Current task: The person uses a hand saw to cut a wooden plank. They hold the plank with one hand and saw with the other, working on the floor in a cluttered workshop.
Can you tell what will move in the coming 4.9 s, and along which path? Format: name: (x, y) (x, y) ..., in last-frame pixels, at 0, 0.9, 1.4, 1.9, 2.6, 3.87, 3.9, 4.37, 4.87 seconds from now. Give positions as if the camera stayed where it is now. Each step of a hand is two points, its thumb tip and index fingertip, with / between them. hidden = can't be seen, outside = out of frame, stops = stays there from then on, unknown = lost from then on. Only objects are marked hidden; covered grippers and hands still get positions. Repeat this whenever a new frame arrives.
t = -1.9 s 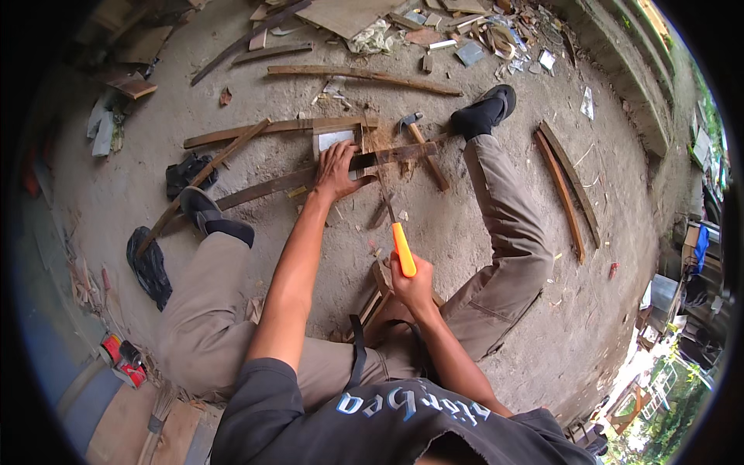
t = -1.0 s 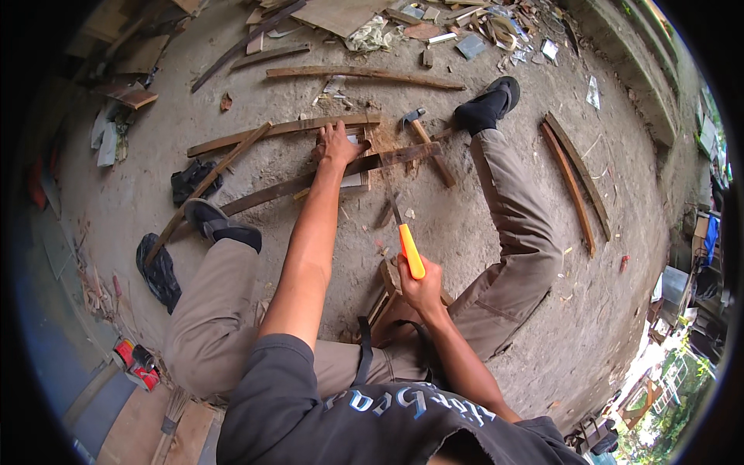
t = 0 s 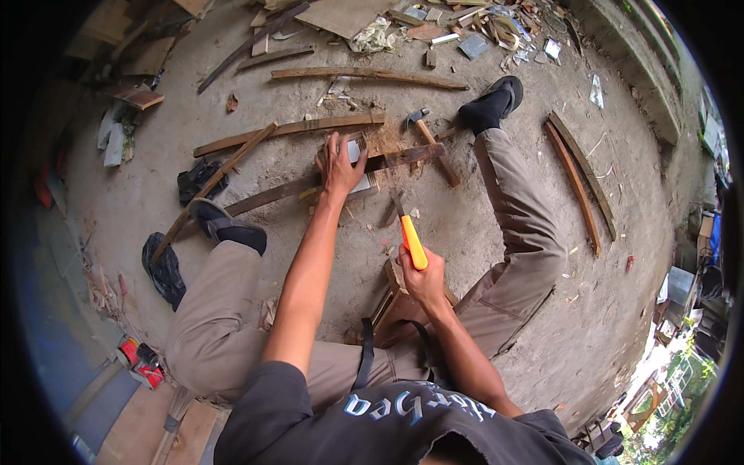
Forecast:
hand saw with orange handle: (403, 215) (404, 243) (396, 247) (401, 244) (409, 247) (383, 161) (385, 160) (398, 229) (432, 254)
left hand: (366, 155)/(346, 136) (360, 172)/(363, 154) (367, 170)/(361, 155) (373, 169)/(366, 155) (371, 169)/(366, 156) (366, 172)/(369, 164) (366, 172)/(368, 164) (369, 167)/(363, 154) (374, 170)/(366, 154)
right hand: (400, 250)/(402, 252) (402, 274)/(405, 283) (390, 282)/(397, 287) (397, 273)/(404, 283) (404, 283)/(409, 291) (373, 189)/(386, 198) (371, 190)/(384, 198) (398, 274)/(403, 283) (436, 294)/(439, 306)

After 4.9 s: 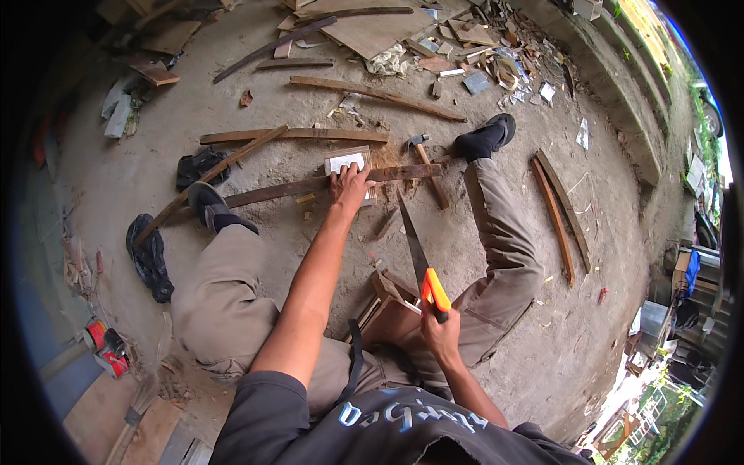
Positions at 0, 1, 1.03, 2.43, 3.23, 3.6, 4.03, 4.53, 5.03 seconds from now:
hand saw with orange handle: (422, 265) (397, 233) (397, 240) (390, 196) (397, 209) (406, 260) (404, 255) (399, 242) (394, 231)
left hand: (373, 184)/(368, 168) (372, 207)/(369, 168) (372, 206)/(369, 168) (360, 164)/(350, 162) (333, 163)/(326, 172) (335, 161)/(328, 174) (339, 162)/(331, 175) (334, 163)/(327, 176) (333, 164)/(323, 176)
right hand: (424, 302)/(425, 315) (391, 269)/(395, 276) (394, 281)/(397, 287) (381, 229)/(389, 239) (396, 250)/(400, 263) (404, 301)/(406, 310) (400, 290)/(403, 296) (395, 279)/(400, 287) (389, 264)/(395, 270)

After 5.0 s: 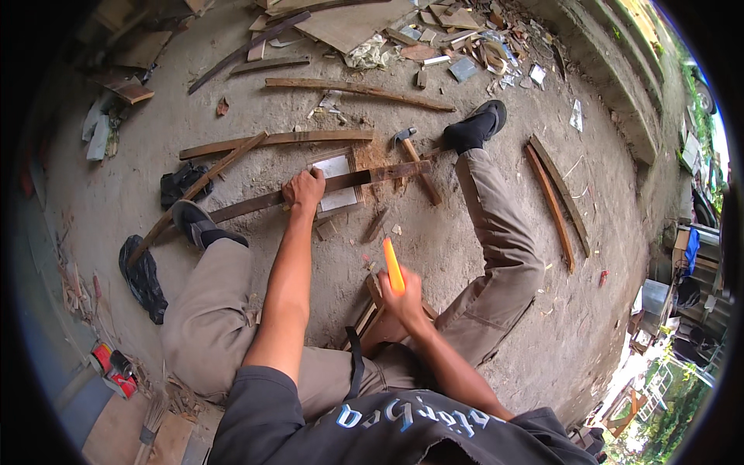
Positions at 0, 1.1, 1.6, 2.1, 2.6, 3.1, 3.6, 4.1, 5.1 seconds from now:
hand saw with orange handle: (385, 236) (380, 197) (386, 227) (394, 260) (398, 272) (394, 259) (390, 228) (388, 206) (384, 198)
left hand: (318, 167)/(309, 180) (356, 181)/(357, 167) (361, 178)/(357, 166) stops
right hand: (382, 272)/(389, 276) (380, 235)/(387, 242) (387, 269)/(391, 274) (394, 299)/(397, 304) (395, 309)/(399, 316) (388, 293)/(394, 302) (386, 267)/(392, 277) (387, 244)/(392, 254) (382, 237)/(387, 246)

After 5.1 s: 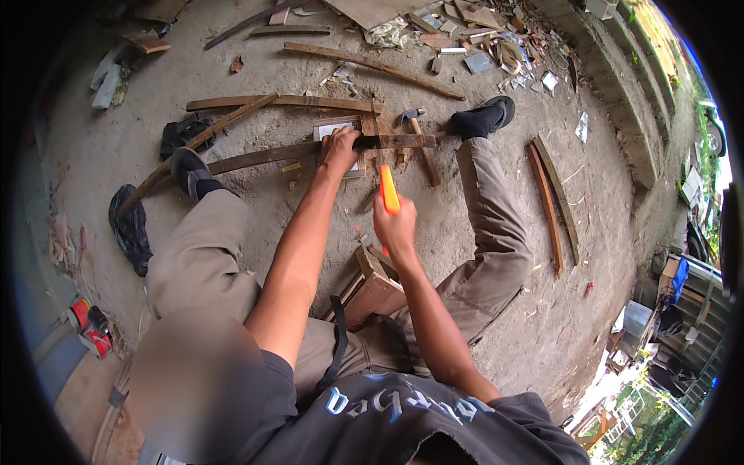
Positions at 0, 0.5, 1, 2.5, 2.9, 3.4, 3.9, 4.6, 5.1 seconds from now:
hand saw with orange handle: (384, 166) (383, 183) (390, 228) (381, 200) (385, 155) (392, 164) (402, 185) (404, 180) (403, 163)
long dark wooden plank: (295, 151) (294, 154) (295, 155) (290, 151) (293, 147) (288, 139) (297, 164) stops
left hand: (364, 147)/(361, 135) (362, 150)/(360, 137) (364, 152)/(360, 140) (355, 145)/(354, 134) (357, 143)/(352, 131) (315, 145)/(293, 131) (325, 164)/(306, 154) (381, 155)/(371, 135) (374, 155)/(377, 145)
right hand: (378, 204)/(382, 215) (379, 219)/(383, 227) (382, 267)/(384, 275) (375, 238)/(383, 250) (384, 190)/(387, 200) (388, 194)/(391, 202) (395, 213)/(401, 224) (408, 215)/(415, 222) (405, 199)/(413, 209)

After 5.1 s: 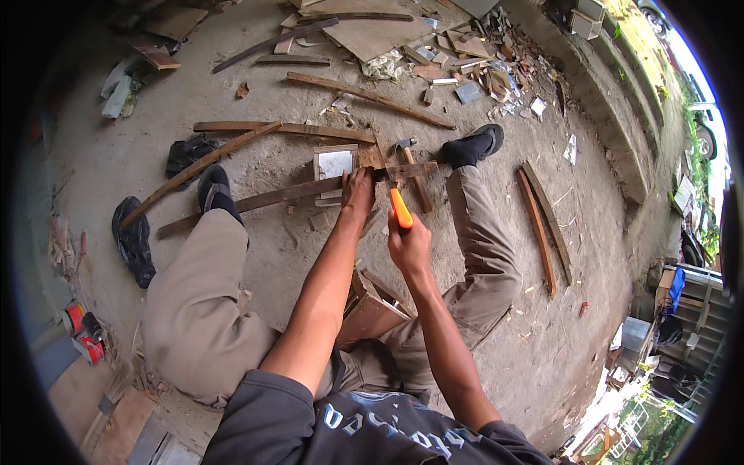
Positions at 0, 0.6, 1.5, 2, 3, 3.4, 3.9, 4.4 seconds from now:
hand saw with orange handle: (393, 189) (396, 190) (404, 256) (405, 250) (397, 200) (389, 181) (395, 193) (402, 222)
right hand: (395, 223)/(403, 233) (396, 223)/(403, 230) (404, 283)/(408, 288) (407, 278)/(412, 286) (399, 228)/(403, 235) (391, 209)/(397, 219) (398, 223)/(403, 234) (405, 253)/(410, 261)

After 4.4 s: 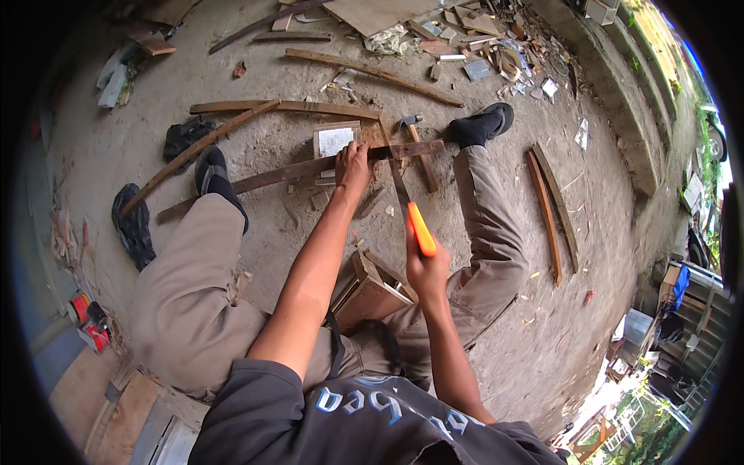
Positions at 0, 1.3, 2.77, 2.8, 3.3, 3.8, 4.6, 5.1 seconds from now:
hand saw with orange handle: (408, 202) (400, 180) (402, 195) (398, 182) (400, 204) (406, 214) (396, 167) (401, 161)
left hand: (371, 163)/(368, 149) (367, 159)/(366, 149) (365, 187)/(363, 152) (367, 185)/(365, 150) (371, 193)/(362, 149) (372, 188)/(362, 147) (363, 158)/(366, 151) (366, 158)/(370, 152)
right hand: (410, 236)/(416, 243) (398, 210)/(404, 226) (401, 227)/(404, 237) (400, 211)/(403, 222) (396, 237)/(400, 251) (398, 244)/(401, 256) (394, 201)/(399, 214) (400, 190)/(405, 205)

